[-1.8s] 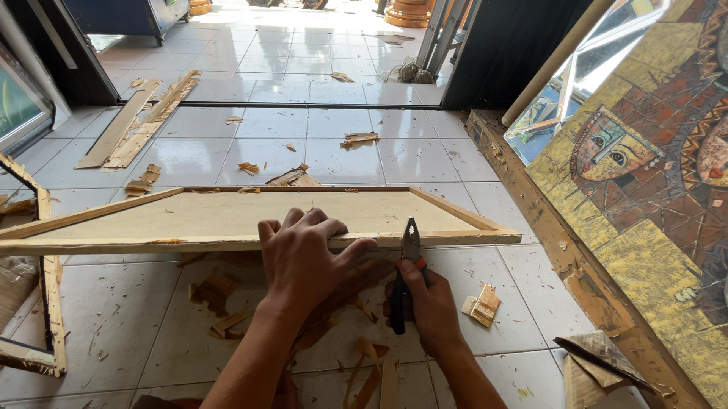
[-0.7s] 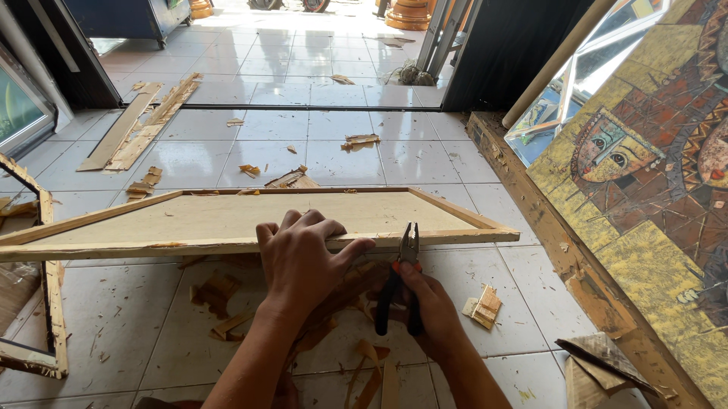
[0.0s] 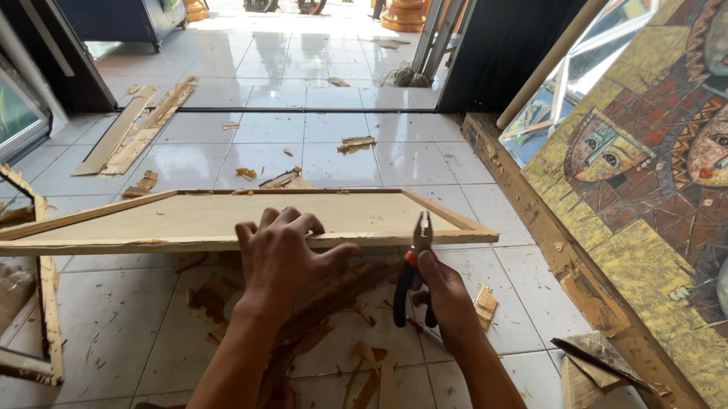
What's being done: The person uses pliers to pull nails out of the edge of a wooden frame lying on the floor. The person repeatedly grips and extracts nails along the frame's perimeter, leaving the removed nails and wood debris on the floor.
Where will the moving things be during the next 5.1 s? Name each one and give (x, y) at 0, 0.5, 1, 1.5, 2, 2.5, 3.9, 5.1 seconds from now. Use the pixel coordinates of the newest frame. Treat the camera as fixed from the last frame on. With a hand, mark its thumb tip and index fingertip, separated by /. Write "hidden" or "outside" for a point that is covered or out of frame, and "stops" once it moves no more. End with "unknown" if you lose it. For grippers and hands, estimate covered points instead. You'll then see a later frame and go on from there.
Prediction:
pliers with black and orange handles: (417, 264) (420, 266) (423, 270) (443, 257) (407, 268) (410, 266) (419, 261) (427, 260)
left hand: (358, 252)/(317, 236) (344, 248)/(311, 230) (340, 247)/(309, 233) (332, 237)/(316, 224) (330, 235)/(321, 220) (337, 238)/(329, 221) (340, 244)/(316, 228) (342, 242)/(315, 225)
right hand: (426, 252)/(399, 261) (429, 253)/(402, 266) (428, 254)/(432, 290) (453, 244)/(447, 282) (419, 256)/(415, 291) (420, 249)/(400, 272) (440, 253)/(425, 286) (439, 248)/(429, 279)

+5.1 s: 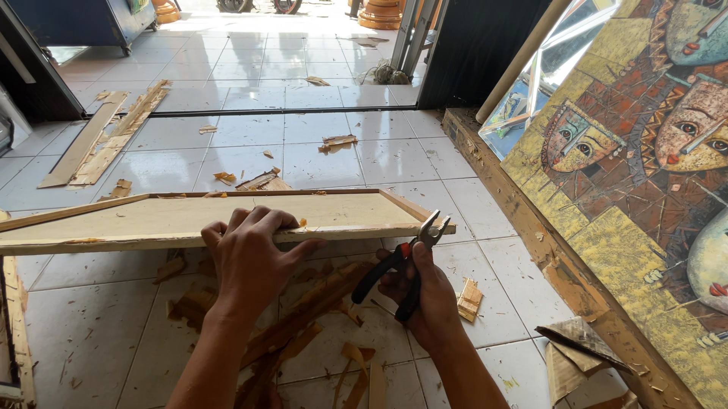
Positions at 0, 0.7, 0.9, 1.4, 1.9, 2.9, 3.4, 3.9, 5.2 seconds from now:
pliers with black and orange handles: (409, 257) (413, 260) (418, 263) (411, 259) (409, 258) (417, 259) (414, 259) (435, 267) (418, 268)
right hand: (420, 244)/(411, 276) (423, 240)/(411, 277) (430, 240)/(411, 267) (421, 240)/(398, 256) (425, 239)/(399, 245) (433, 236)/(389, 253) (426, 236)/(392, 256) (454, 235)/(432, 271) (415, 247)/(405, 262)

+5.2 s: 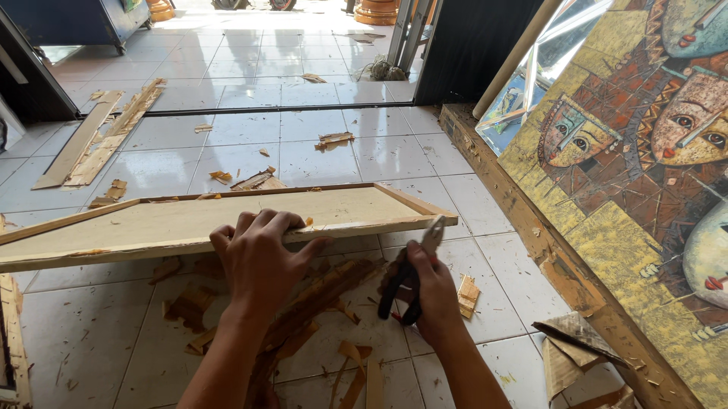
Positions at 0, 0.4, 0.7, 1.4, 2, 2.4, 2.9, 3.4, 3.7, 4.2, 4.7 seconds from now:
wooden frame with canvas panel: (243, 220) (232, 221) (221, 230) (218, 212) (220, 212) (219, 212) (221, 215) (220, 216) (227, 216) (221, 239) (215, 219)
pliers with black and orange handles: (414, 266) (441, 267) (412, 329) (396, 354) (396, 354) (396, 354) (396, 354) (396, 354) (396, 354) (396, 354) (384, 327)
small screwdriver with red and clear handle: (399, 318) (399, 318) (399, 318) (394, 270) (416, 250) (419, 247) (407, 251) (422, 246) (385, 298) (416, 326) hidden
left hand: (329, 240)/(301, 227) (325, 243)/(298, 231) (312, 263)/(293, 255) (290, 235)/(282, 215) (295, 234)/(285, 215) (296, 231)/(285, 213) (302, 230)/(293, 214) (303, 232)/(293, 216) (315, 235)/(302, 214) (312, 278)/(310, 266) (301, 245)/(299, 233)
right hand: (411, 245)/(401, 259) (428, 253)/(425, 254) (396, 342)/(405, 331) (413, 290)/(396, 291) (423, 257)/(409, 249) (427, 256)/(419, 244) (416, 259)/(402, 258) (427, 256)/(421, 246) (381, 295)/(383, 304) (413, 321)/(420, 318) (392, 316)/(391, 330)

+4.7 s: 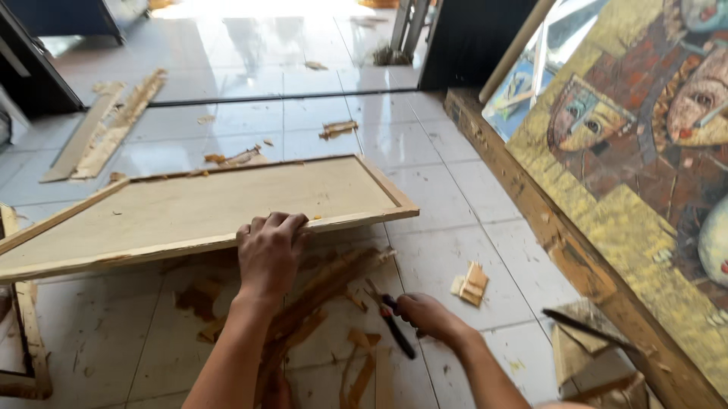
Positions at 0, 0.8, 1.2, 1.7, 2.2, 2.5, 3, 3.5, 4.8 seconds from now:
wooden frame with canvas panel: (222, 209) (240, 210) (240, 209) (244, 209) (244, 206) (243, 204) (241, 204) (240, 205) (248, 207)
pliers with black and orange handles: (392, 314) (410, 238) (414, 240) (424, 243) (409, 240) (415, 268) (415, 260) (415, 250) (415, 246)
left hand: (308, 234)/(305, 222) (315, 224)/(307, 208) (313, 225)/(305, 208) (317, 224)/(310, 208) (316, 231)/(309, 213) (315, 229)/(309, 216) (315, 234)/(310, 220) (317, 231)/(311, 218) (329, 231)/(322, 215)
right hand: (401, 303)/(399, 317) (433, 242)/(422, 270) (434, 243)/(425, 268) (437, 244)/(410, 242) (411, 252)/(405, 257) (411, 278)/(411, 281) (385, 347)/(411, 348) (425, 243)/(401, 250) (415, 243)/(405, 255)

